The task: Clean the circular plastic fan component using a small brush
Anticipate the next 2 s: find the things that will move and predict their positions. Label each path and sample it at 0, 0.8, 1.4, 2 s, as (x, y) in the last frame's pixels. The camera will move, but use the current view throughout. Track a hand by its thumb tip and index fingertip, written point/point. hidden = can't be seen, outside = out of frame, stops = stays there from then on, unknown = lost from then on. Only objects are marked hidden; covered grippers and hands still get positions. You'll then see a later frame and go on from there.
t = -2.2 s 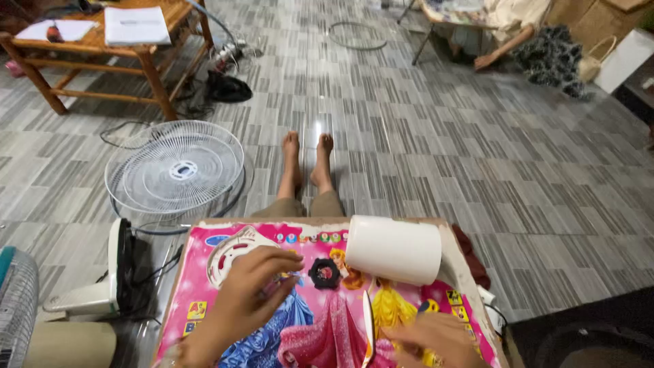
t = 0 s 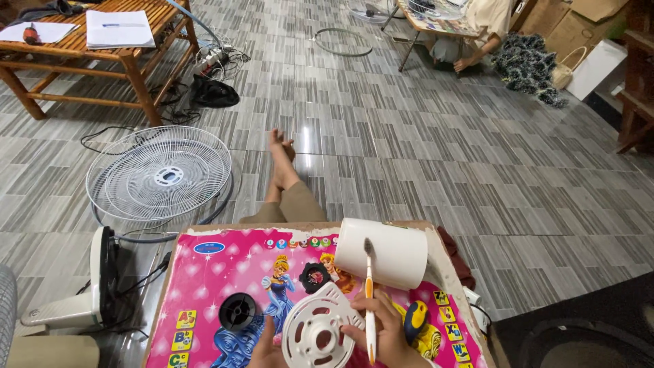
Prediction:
white round slotted plastic fan cover: (321, 333) (324, 328) (321, 320) (326, 357)
orange and white toothbrush: (370, 302) (376, 313) (367, 311) (385, 298)
left hand: (272, 322)/(307, 322) (294, 319)/(319, 308) (303, 343)/(317, 307) (314, 339)/(312, 320)
right hand: (341, 330)/(353, 309) (372, 296)/(373, 296) (367, 307)/(364, 302) (383, 293)/(379, 291)

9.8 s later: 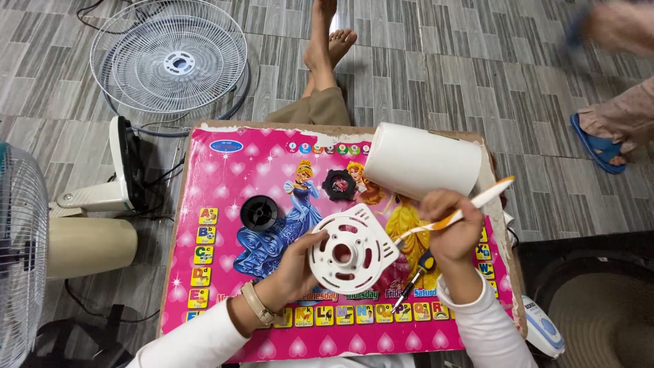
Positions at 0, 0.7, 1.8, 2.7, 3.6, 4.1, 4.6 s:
white round slotted plastic fan cover: (349, 251) (351, 281) (354, 280) (351, 286) (351, 286) (353, 282) (350, 272)
orange and white toothbrush: (450, 220) (369, 243) (378, 236) (395, 234) (395, 237) (401, 229) (403, 223)
left hand: (322, 234)/(334, 228) (341, 241)/(350, 242) (339, 243)/(352, 245) (345, 250)/(354, 251) (345, 250)/(354, 251) (344, 247)/(352, 249) (341, 239)/(348, 237)
right hand: (466, 198)/(439, 216) (359, 247)/(359, 235) (371, 234)/(374, 236) (388, 232)/(390, 232) (388, 237)/(391, 238) (392, 228)/(393, 229) (396, 222)/(386, 223)

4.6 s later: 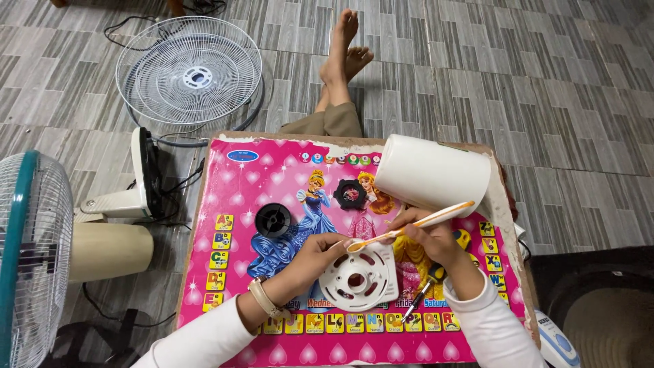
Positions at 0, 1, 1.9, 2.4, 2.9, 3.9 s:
orange and white toothbrush: (411, 227) (411, 234) (412, 227) (409, 232) (416, 226) (399, 247)
right hand: (403, 229)/(393, 230) (380, 236)/(398, 239) (385, 226)/(400, 232) (384, 227)/(397, 235) (397, 213)/(401, 225) (375, 246)/(384, 253)

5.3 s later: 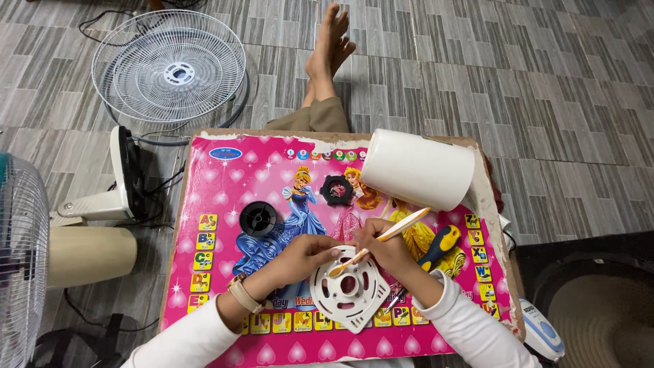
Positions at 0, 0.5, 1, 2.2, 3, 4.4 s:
white round slotted plastic fan cover: (348, 288) (348, 289) (348, 290) (346, 291) (340, 255) (340, 294)
orange and white toothbrush: (380, 240) (379, 243) (381, 241) (377, 241) (394, 225) (385, 242)
left hand: (335, 255)/(342, 250) (333, 255)/(341, 250) (334, 255)/(341, 251) (335, 257)/(341, 252) (321, 235)/(334, 225) (339, 254)/(332, 278)
right hand: (355, 231)/(367, 247) (353, 233)/(366, 249) (357, 229)/(370, 248) (356, 233)/(368, 248) (385, 204)/(386, 223) (360, 232)/(374, 250)

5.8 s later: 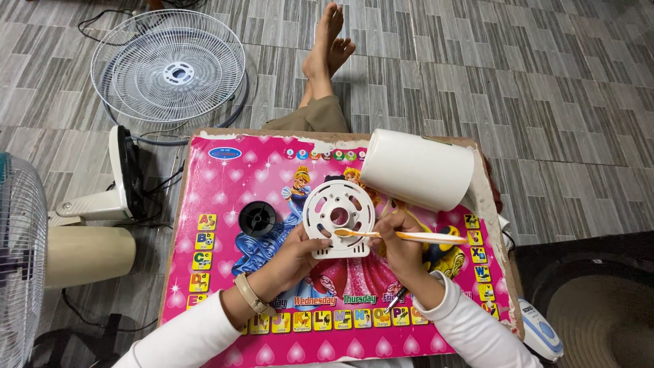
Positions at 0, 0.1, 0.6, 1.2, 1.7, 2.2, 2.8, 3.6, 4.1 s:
white round slotted plastic fan cover: (339, 219) (338, 219) (340, 220) (338, 218) (325, 220) (325, 221) (330, 219) (335, 230) (339, 226)
orange and white toothbrush: (401, 236) (399, 240) (405, 233) (404, 233) (403, 234) (403, 236) (417, 224) (393, 238) (398, 236)
left hand: (330, 243)/(326, 229) (329, 242)/(325, 229) (332, 240)/(329, 225) (329, 241)/(330, 219) (326, 240)/(323, 219) (326, 240)/(325, 217) (324, 239)/(327, 222) (335, 245)/(334, 234) (327, 234)/(338, 239)
right hand: (379, 219)/(383, 233) (376, 222)/(380, 236) (385, 215)/(387, 232) (383, 214)/(389, 232) (383, 218)/(389, 234) (382, 224)/(390, 238) (396, 208)/(402, 224) (368, 227)/(382, 241) (370, 227)/(385, 241)

